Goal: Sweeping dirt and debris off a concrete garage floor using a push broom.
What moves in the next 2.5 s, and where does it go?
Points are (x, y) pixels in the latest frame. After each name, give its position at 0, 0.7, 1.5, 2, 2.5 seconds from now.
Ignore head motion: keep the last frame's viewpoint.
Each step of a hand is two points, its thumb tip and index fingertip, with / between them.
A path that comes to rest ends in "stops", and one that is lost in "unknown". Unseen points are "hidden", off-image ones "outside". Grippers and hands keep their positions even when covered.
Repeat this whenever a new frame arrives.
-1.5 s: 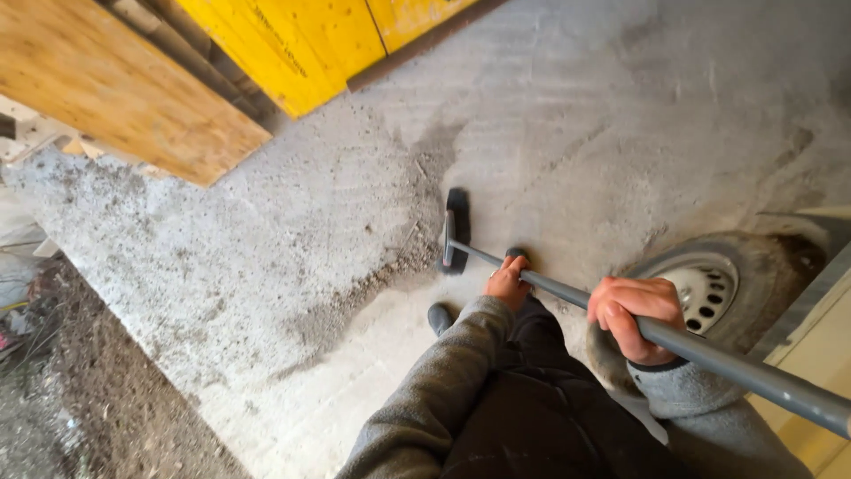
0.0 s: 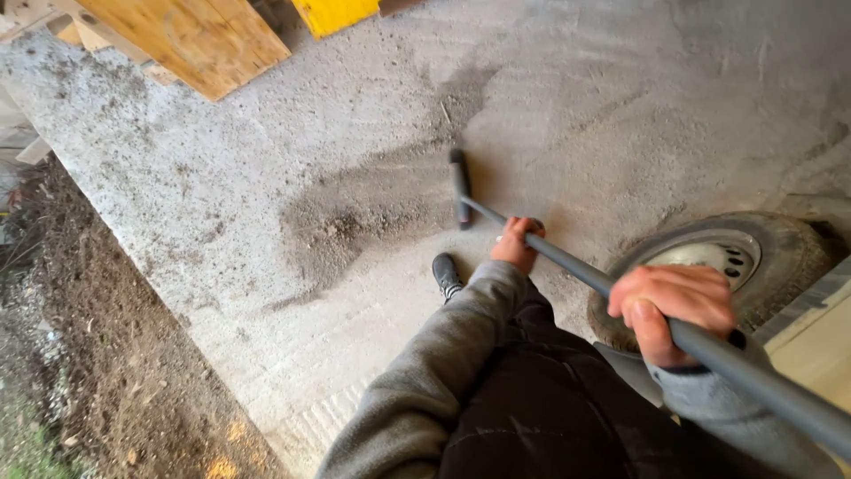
gray push broom: (539, 245) (504, 251) (450, 275) (470, 258) (470, 237)
left hand: (540, 237)/(542, 233) (503, 235)/(499, 240) (440, 258)/(434, 261) (471, 238)/(468, 244) (465, 216)/(464, 222)
right hand: (641, 293)/(618, 315) (615, 294)/(593, 314) (525, 295)/(532, 322) (554, 296)/(558, 324) (590, 275)/(581, 300)

